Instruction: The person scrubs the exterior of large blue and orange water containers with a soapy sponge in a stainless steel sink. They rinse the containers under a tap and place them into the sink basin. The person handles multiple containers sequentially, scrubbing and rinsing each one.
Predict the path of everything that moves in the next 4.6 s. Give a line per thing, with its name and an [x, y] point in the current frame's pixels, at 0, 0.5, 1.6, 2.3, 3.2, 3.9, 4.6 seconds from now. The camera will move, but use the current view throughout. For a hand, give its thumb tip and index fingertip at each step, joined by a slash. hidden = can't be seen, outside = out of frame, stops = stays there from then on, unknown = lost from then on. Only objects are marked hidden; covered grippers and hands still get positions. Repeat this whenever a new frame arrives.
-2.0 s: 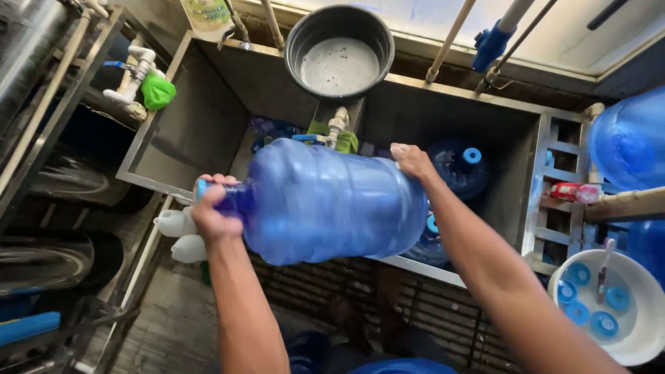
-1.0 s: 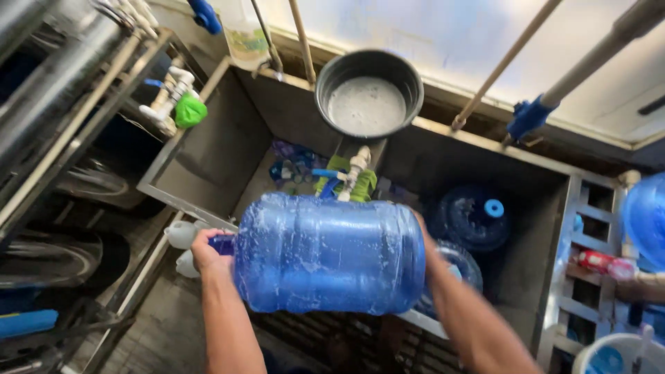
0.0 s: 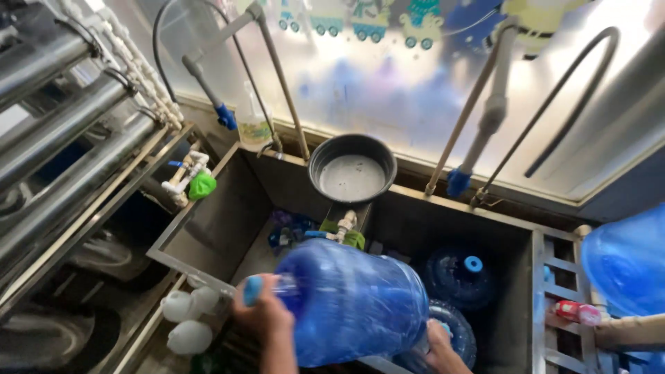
large blue water jug: [348, 301] [384, 308] [374, 310] [373, 311] [352, 361] hidden hidden
small whitish sponge: hidden hidden [416, 346] [415, 313] outside outside outside
left hand: [272, 276]/[262, 278] [404, 282]/[393, 272] [383, 317]/[382, 295] [375, 316]/[368, 297] outside outside outside
right hand: [411, 320]/[406, 321] [420, 357]/[412, 345] [417, 341]/[412, 341] [412, 313]/[408, 315] outside outside outside

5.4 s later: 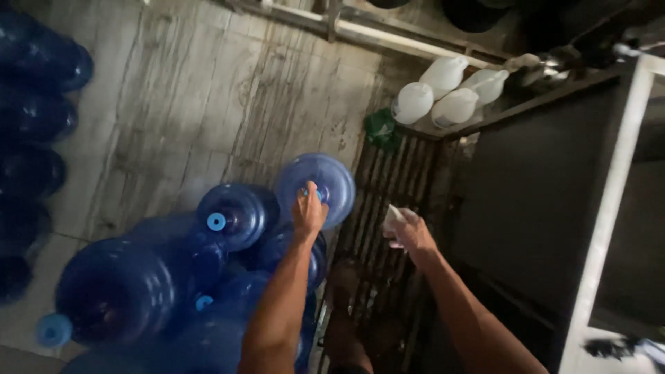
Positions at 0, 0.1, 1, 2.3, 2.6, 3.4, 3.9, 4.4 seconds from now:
large blue water jug: [316, 191] [323, 193] outside outside hidden hidden outside outside
small whitish sponge: [393, 218] [405, 220] outside outside outside outside outside hidden
right hand: [389, 219]/[387, 215] [404, 217]/[399, 215] outside outside outside outside outside outside

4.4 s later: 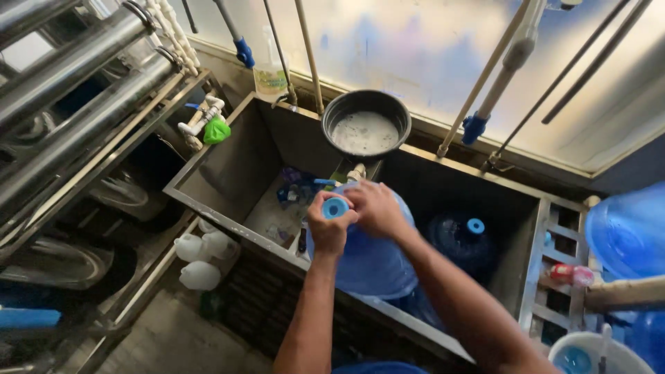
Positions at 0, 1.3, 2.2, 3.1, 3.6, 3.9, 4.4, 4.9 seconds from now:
large blue water jug: [364, 247] [332, 233] [330, 243] [339, 248] [341, 252] [333, 246] [337, 253] [327, 248]
small whitish sponge: hidden [322, 216] [375, 234] [401, 239] [412, 230] [418, 226] [409, 231] [399, 237]
left hand: [354, 212]/[343, 205] [297, 199]/[286, 191] [249, 216]/[244, 215] [263, 215]/[255, 215] [311, 242]/[307, 225] [262, 225]/[254, 215] [308, 234]/[300, 219] [243, 222]/[243, 221]
right hand: [351, 208]/[346, 195] [320, 232]/[326, 207] [368, 243]/[385, 226] [396, 244]/[408, 229] [337, 191]/[329, 184] [417, 231]/[425, 221] [323, 217]/[313, 198] [394, 245]/[401, 227]

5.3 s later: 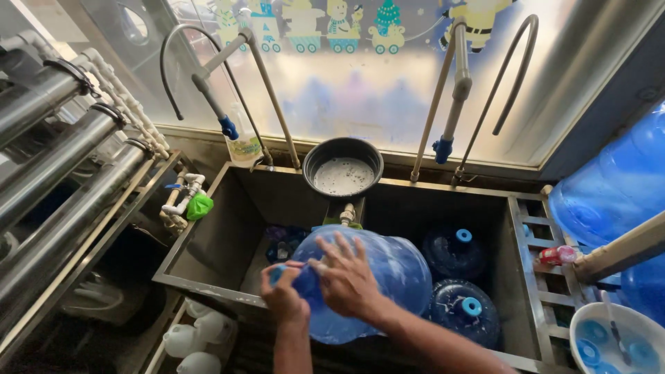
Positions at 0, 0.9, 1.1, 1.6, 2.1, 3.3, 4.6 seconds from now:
large blue water jug: [359, 280] [352, 279] [354, 276] [357, 278] [346, 280] [350, 265] [341, 263]
small whitish sponge: [317, 266] [386, 266] [346, 249] [352, 222] hidden [329, 242] [387, 280]
left hand: [294, 268]/[281, 263] [267, 263]/[255, 270] [281, 258]/[267, 258] [305, 272]/[295, 256] [260, 268]/[258, 270] [292, 260]/[281, 250] [269, 243]/[259, 244]
right hand: [321, 269]/[314, 246] [381, 273]/[390, 255] [343, 261]/[349, 236] [352, 229]/[347, 231] [368, 278]/[376, 254] [332, 248]/[321, 237] [385, 276]/[399, 261]

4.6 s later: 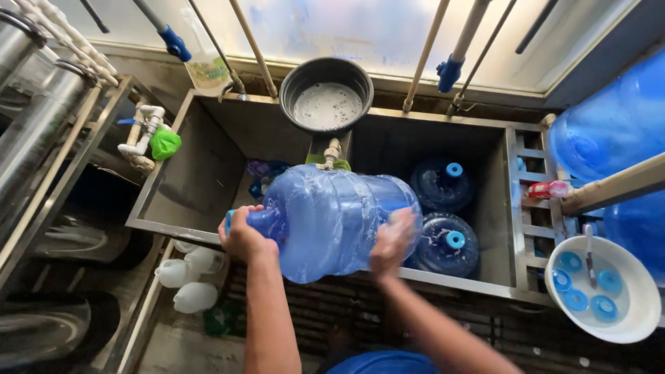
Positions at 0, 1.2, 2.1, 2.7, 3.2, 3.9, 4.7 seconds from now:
large blue water jug: [335, 221] [337, 225] [327, 239] [332, 229] [388, 190] [411, 161] [387, 159]
small whitish sponge: [387, 231] [318, 186] [338, 175] [420, 219] [457, 216] [440, 221] [414, 214]
left hand: [248, 210]/[236, 211] [256, 237]/[245, 220] [245, 278]/[234, 253] [236, 227]/[236, 226] [338, 128]/[326, 122] [429, 156]/[424, 144] [410, 156]/[402, 144]
right hand: [384, 228]/[399, 209] [319, 193]/[308, 182] [335, 181]/[326, 177] [421, 216]/[412, 227] [455, 208]/[446, 218] [441, 211]/[432, 218] [419, 201]/[411, 205]

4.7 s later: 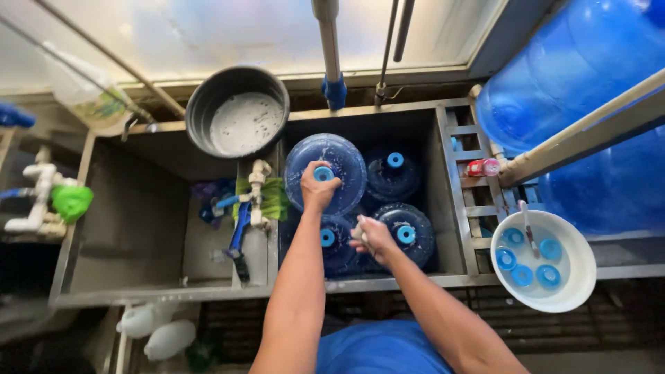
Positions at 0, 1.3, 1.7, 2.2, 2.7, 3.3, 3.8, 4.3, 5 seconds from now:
large orange water jug: hidden hidden hidden hidden outside outside outside outside [327, 285]
small whitish sponge: [359, 232] [332, 246] [329, 246] [338, 272] [355, 367] outside outside outside [393, 371]
left hand: [338, 178]/[328, 167] [326, 190]/[315, 161] [326, 199]/[319, 171] [340, 228]/[332, 226] [378, 337]/[385, 315] outside outside outside [303, 239]/[296, 210]
right hand: [362, 218]/[356, 221] [328, 245]/[336, 241] [325, 245]/[330, 243] [343, 264]/[340, 265] [364, 368]/[360, 360] outside outside outside outside/[406, 364]

